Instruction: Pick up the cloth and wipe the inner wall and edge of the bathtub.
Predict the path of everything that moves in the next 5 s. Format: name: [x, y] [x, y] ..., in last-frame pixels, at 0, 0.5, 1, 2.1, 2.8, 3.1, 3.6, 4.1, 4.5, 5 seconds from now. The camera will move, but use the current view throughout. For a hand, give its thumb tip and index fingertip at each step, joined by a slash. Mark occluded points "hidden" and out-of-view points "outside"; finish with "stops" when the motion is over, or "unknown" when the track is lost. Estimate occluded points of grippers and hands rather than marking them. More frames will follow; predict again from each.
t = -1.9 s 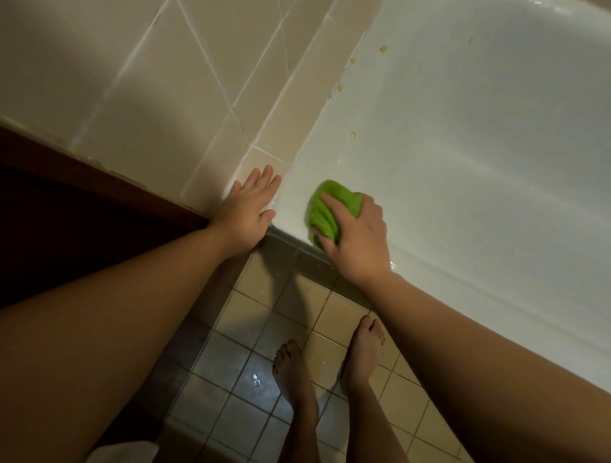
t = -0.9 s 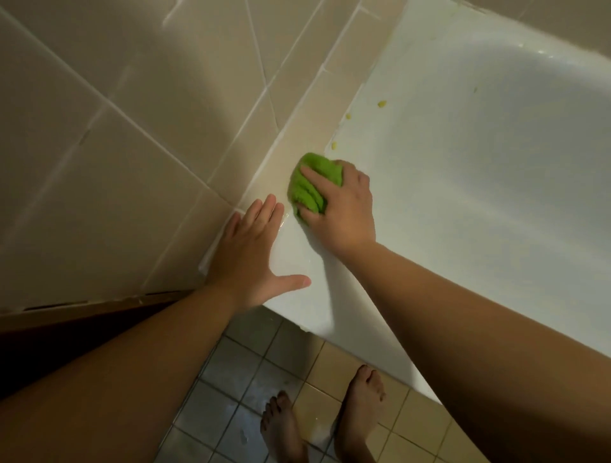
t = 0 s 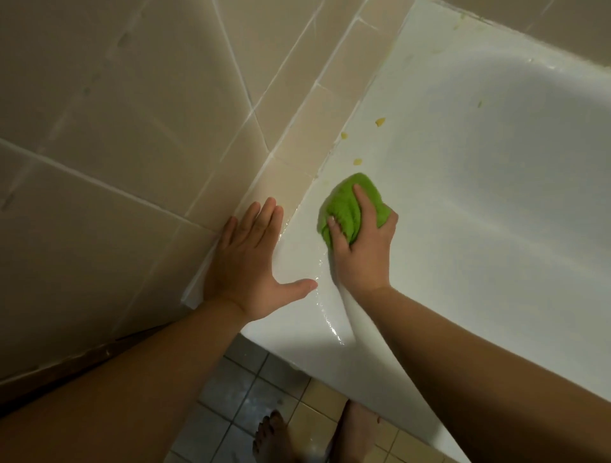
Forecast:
green cloth: [352, 207] [346, 170] [367, 119] [375, 84] [354, 110] [361, 112] [375, 93] [408, 69] [402, 66] [414, 45]
left hand: [316, 281]/[276, 205] [323, 263]/[286, 190] [344, 215]/[308, 147] [354, 182]/[318, 115] [347, 181]/[304, 112] [351, 177]/[309, 112] [360, 162]/[320, 100] [365, 153]/[331, 88] stops
right hand: [331, 219]/[355, 183] [329, 193]/[336, 151] [348, 136]/[358, 99] [355, 105]/[366, 67] [337, 128]/[344, 89] [345, 133]/[349, 95] [360, 117]/[365, 81] [392, 89]/[402, 51] [385, 86]/[397, 52] [402, 59]/[410, 27]

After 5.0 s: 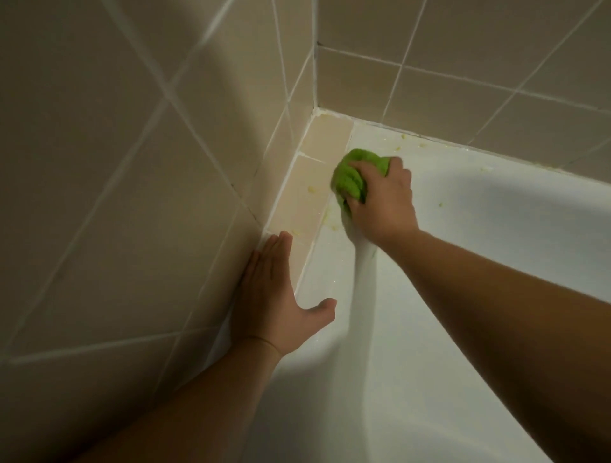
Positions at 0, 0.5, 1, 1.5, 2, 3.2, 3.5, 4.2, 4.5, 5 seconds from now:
green cloth: [360, 176] [291, 243] [307, 219] [336, 172] [356, 166] [297, 351] [277, 362] [281, 351] outside outside
left hand: [331, 301]/[280, 234] [332, 308]/[267, 246] [333, 298]/[266, 242] [335, 294]/[272, 237] [331, 291]/[287, 235] [248, 390]/[241, 342] [230, 402]/[232, 352] outside/[206, 421] outside/[199, 438] outside
right hand: [350, 191]/[352, 159] [283, 265]/[272, 232] [299, 244]/[291, 210] [325, 188]/[324, 157] [342, 178]/[348, 147] [298, 385]/[279, 345] [272, 393]/[257, 354] [277, 379]/[262, 344] outside outside

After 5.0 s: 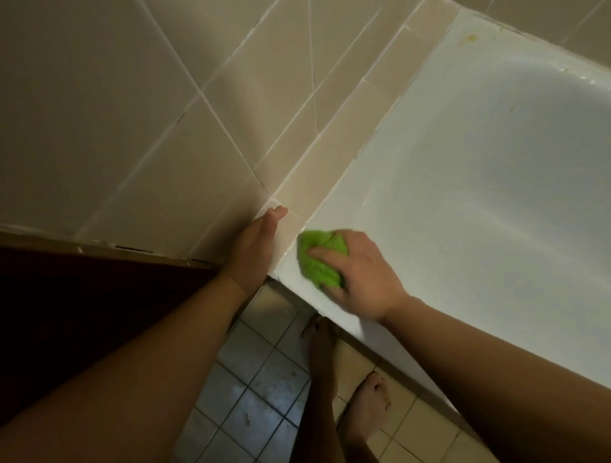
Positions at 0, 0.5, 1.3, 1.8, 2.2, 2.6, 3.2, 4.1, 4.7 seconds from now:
green cloth: [324, 258] [348, 245] [404, 117] [434, 63] [465, 29] [451, 32] [425, 23] [435, 45] [428, 15]
left hand: [272, 215]/[286, 211] [287, 237]/[293, 213] [372, 186]/[349, 138] [428, 127]/[410, 75] [447, 99]/[430, 47] [454, 91]/[434, 42] [422, 110]/[393, 63] [416, 104]/[400, 77] [421, 93]/[406, 69]
right hand: [317, 280]/[309, 248] [333, 267]/[336, 234] [385, 127]/[397, 99] [416, 73]/[426, 49] [449, 37]/[460, 18] [435, 45]/[442, 24] [408, 27]/[414, 5] [420, 60]/[424, 39] [416, 18]/outside

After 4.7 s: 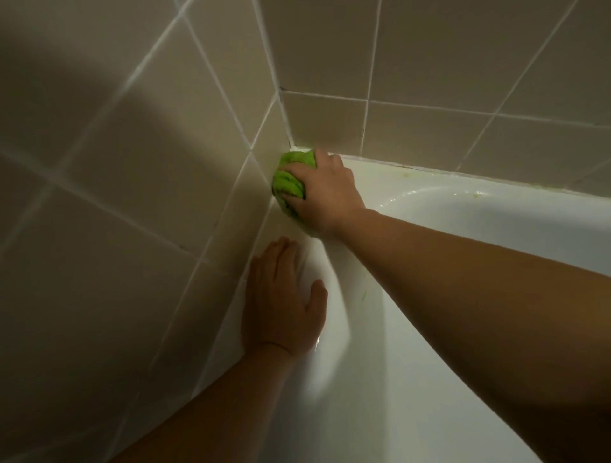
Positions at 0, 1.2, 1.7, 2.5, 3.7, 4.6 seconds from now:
green cloth: [296, 180] [378, 186] [398, 184] [448, 190] [422, 188] [546, 209]
left hand: [316, 282]/[292, 247] [349, 256]/[317, 213] [359, 240]/[332, 197] [379, 213]/[359, 172] [378, 208]/[355, 174] [418, 206]/[415, 178]
right hand: [282, 190]/[282, 165] [364, 203]/[371, 179] [380, 202]/[390, 175] [428, 199]/[438, 177] [405, 197]/[412, 170] [518, 219]/[544, 187]

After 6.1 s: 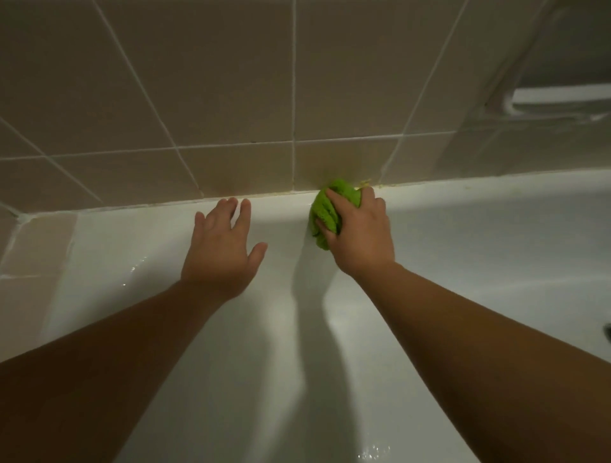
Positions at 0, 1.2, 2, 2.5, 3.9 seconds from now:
green cloth: [335, 211] [403, 197] [392, 204] [426, 197] [404, 199]
left hand: [264, 237]/[244, 196] [295, 247]/[259, 192] [300, 256]/[264, 190] [326, 248]/[283, 188] [369, 248]/[341, 186]
right hand: [323, 221]/[330, 187] [397, 182]/[423, 185] [386, 197]/[410, 183] [410, 192]/[443, 179] [392, 192]/[420, 184]

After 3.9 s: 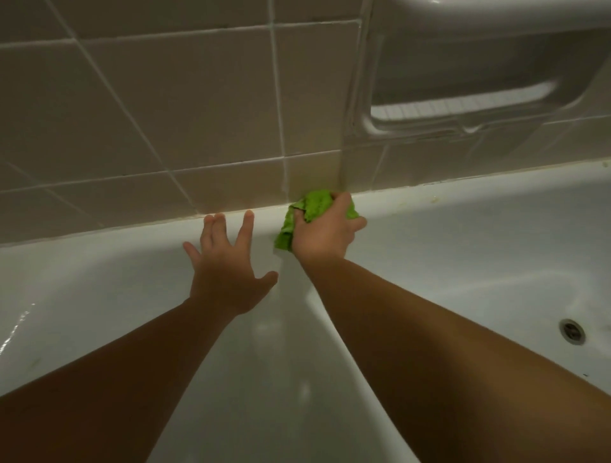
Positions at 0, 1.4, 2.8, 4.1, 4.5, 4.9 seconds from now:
green cloth: [314, 216] [339, 209] [429, 197] [437, 198] [464, 194] [475, 194]
left hand: [279, 268]/[245, 208] [291, 275]/[259, 210] [319, 274]/[308, 212] [341, 261]/[361, 203] [354, 260]/[372, 201] [367, 258]/[386, 199]
right hand: [301, 210]/[330, 199] [328, 202]/[359, 196] [425, 189]/[448, 184] [428, 192]/[456, 179] [459, 184]/[488, 176] [466, 189]/[494, 175]

